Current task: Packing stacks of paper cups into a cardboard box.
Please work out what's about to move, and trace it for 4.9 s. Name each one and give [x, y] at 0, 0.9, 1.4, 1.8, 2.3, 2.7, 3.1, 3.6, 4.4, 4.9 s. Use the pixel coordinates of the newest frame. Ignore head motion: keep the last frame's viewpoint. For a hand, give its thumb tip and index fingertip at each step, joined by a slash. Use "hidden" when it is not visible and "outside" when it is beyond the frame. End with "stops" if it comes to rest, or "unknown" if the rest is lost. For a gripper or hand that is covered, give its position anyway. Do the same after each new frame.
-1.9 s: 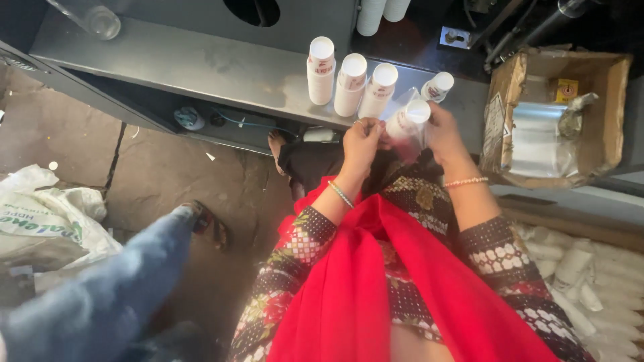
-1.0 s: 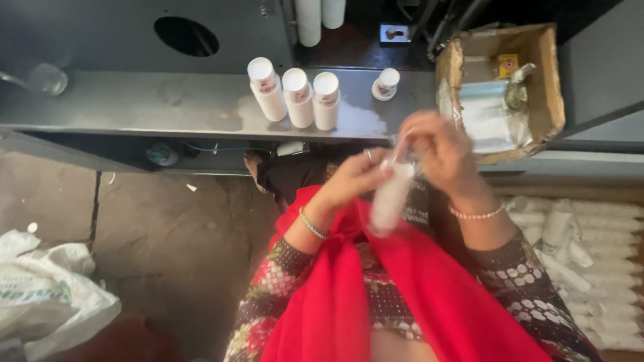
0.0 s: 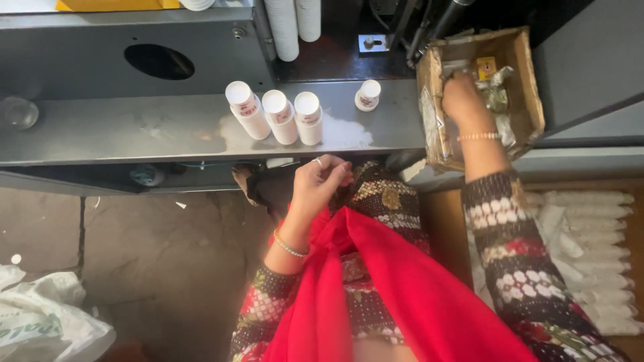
stack of white paper cups: [309, 118] [309, 118] [309, 118] [309, 118] [309, 118] [344, 175] [369, 355] [469, 207] hidden hidden
clear plastic bag: hidden [418, 196] [411, 205] [413, 194] [367, 127] [359, 162] [383, 200] [458, 184] hidden hidden
clear plastic bag: hidden hidden hidden hidden hidden hidden hidden hidden [470, 117] [418, 167]
left hand: [345, 166]/[348, 168] [399, 164]/[400, 157] [386, 157]/[392, 150] [410, 184]/[401, 185] [339, 123]/[342, 122] [336, 150]/[337, 147] [372, 157]/[378, 149] [389, 174]/[393, 171] [363, 158]/[365, 160] [396, 147]/[398, 138]
right hand: [453, 91]/[451, 81] [434, 176]/[423, 175] [437, 163]/[430, 167] [405, 161]/[409, 162] [361, 92]/[359, 88] [361, 124]/[357, 123] [387, 147]/[388, 144] [464, 188]/[477, 179] [467, 83]/[462, 70] [442, 161]/[437, 156]

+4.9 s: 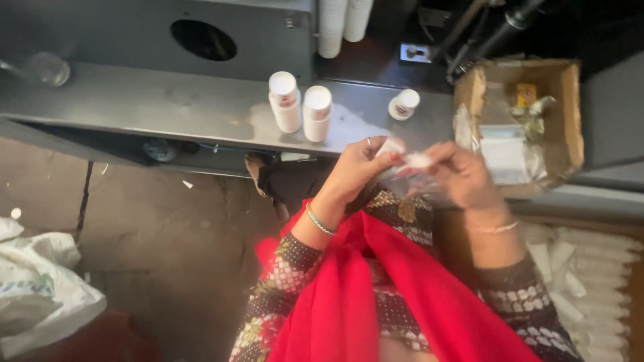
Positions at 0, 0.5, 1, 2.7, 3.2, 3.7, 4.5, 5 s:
stack of white paper cups: [331, 27] [367, 23] [406, 80] [351, 164] stops
stack of white paper cups: hidden hidden hidden [471, 84] hidden hidden [386, 160] [349, 184]
clear plastic bag: [411, 171] [372, 196] [362, 192] hidden hidden hidden [371, 203] [369, 210]
left hand: [392, 151]/[394, 143] [367, 166]/[359, 182] [363, 163]/[356, 178] [371, 174]/[370, 173] [375, 188]/[370, 170] [378, 179]/[372, 170] [376, 172]/[369, 172] [378, 167]/[373, 174]
right hand: [434, 167]/[429, 162] [394, 11]/outside [406, 100]/[422, 60] [444, 93]/[484, 58] unknown

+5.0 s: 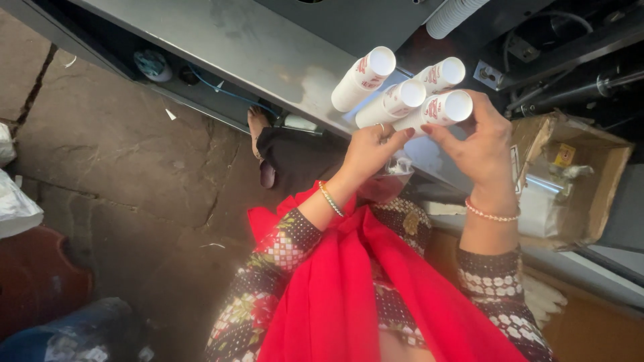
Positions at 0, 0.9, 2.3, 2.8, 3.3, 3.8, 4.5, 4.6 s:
stack of white paper cups: [433, 113] [446, 91] stops
stack of white paper cups: [453, 17] hidden [492, 122] [493, 84] [493, 84] [493, 84] [464, 111] [445, 140]
short stack of white paper cups: hidden hidden hidden [474, 102] [492, 17] stops
clear plastic bag: [388, 178] [390, 182] [403, 193] [416, 201] [407, 172] [444, 185] [427, 135] [416, 155]
left hand: [408, 134]/[398, 143] [408, 152]/[392, 161] [422, 156]/[408, 165] [415, 174]/[410, 170] [405, 163]/[424, 136] [438, 164]/[427, 170] [404, 127]/[404, 128] [395, 137]/[396, 137]

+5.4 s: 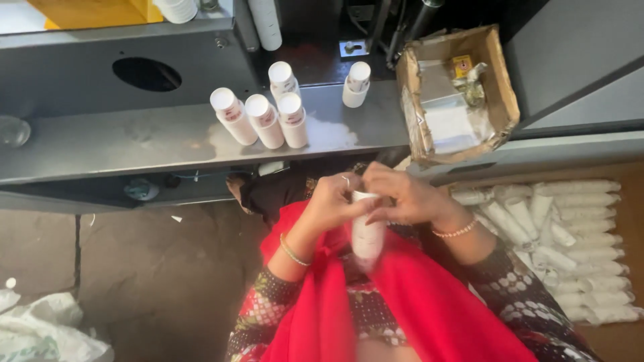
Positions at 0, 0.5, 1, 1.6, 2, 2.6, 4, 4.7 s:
stack of white paper cups: [293, 121] [293, 121] [293, 121] [293, 121] [293, 121] [293, 121] [345, 126] [349, 169]
clear plastic bag: hidden hidden [462, 130] [392, 176] [394, 175] [388, 203] [368, 138] [350, 176]
left hand: [378, 200]/[369, 190] [358, 176]/[361, 175] [356, 175]/[359, 175] [376, 160]/[378, 158] [343, 149]/[351, 156] [387, 167]/[394, 150] [338, 125]/[340, 135] [339, 143]/[341, 144]
right hand: [372, 206]/[376, 192] [461, 113]/[466, 117] [463, 98]/[462, 95] [420, 179]/[428, 174] [438, 184]/[444, 183] [406, 169]/[404, 164] [359, 102]/[361, 100] [357, 131]/[359, 128]

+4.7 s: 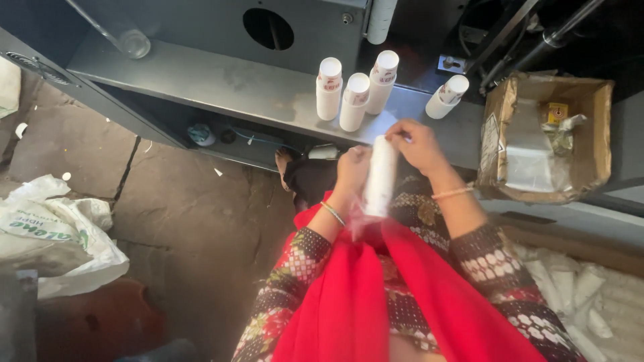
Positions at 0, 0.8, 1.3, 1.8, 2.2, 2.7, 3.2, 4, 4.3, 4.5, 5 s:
stack of white paper cups: [381, 81] [381, 81] [381, 81] [381, 81] [419, 96] [405, 132] [398, 128] [398, 128] [398, 128] [406, 136] [398, 179]
stack of white paper cups: [380, 176] [400, 240] hidden hidden hidden hidden hidden hidden hidden hidden hidden
clear plastic bag: [377, 186] [399, 238] hidden hidden hidden hidden hidden hidden hidden hidden hidden
clear plastic bag: hidden hidden hidden [419, 214] [414, 217] [408, 214] [407, 201] [408, 213] [427, 135] [419, 149] [395, 185]
left hand: [369, 152]/[371, 154] [423, 208]/[417, 201] [423, 167]/[417, 172] [390, 163]/[397, 167] [395, 177]/[392, 182] [396, 188]/[394, 187] [390, 185]/[404, 167] [403, 200]/[397, 197] [389, 136]/[396, 134] [388, 134]/[391, 138] [382, 157]/[383, 157]
right hand: [389, 141]/[391, 138] [430, 235]/[438, 223] [431, 228]/[434, 201] [438, 202]/[433, 209] [426, 106]/[438, 102] [412, 134]/[425, 112] [403, 194]/[403, 174] [401, 172]/[403, 176] [424, 106]/[427, 108] [415, 111]/[416, 115] [412, 142]/[412, 140]

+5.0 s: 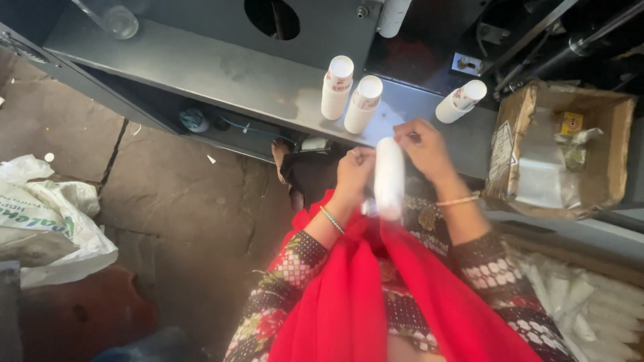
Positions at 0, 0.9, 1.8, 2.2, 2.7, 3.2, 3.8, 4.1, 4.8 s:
stack of white paper cups: [362, 105] [362, 105] [322, 134] [333, 130] [338, 145] stops
stack of white paper cups: [337, 87] [337, 87] [296, 121] [307, 124] [313, 135] stops
stack of white paper cups: [388, 178] [377, 264] hidden hidden hidden hidden hidden hidden hidden
tall stack of white paper cups: [393, 18] [393, 18] [393, 18] [393, 18] [393, 18] [323, 11] [366, 172] [338, 199] [344, 195]
clear plastic bag: [387, 183] [386, 260] hidden hidden hidden hidden hidden hidden hidden
left hand: [372, 156]/[373, 157] [416, 229]/[411, 216] [301, 147]/[291, 122] [306, 150]/[295, 125] [274, 153]/[280, 139] [285, 145]/[292, 130] [375, 188]/[366, 165] [375, 203]/[373, 181] [374, 195]/[369, 204]
right hand: [401, 140]/[400, 137] [417, 248]/[421, 231] [324, 158]/[334, 136] [333, 156]/[336, 136] [361, 76]/[364, 61] [361, 56]/[388, 15] [372, 176]/[385, 148] [382, 200]/[392, 154] [390, 195]/[415, 168]

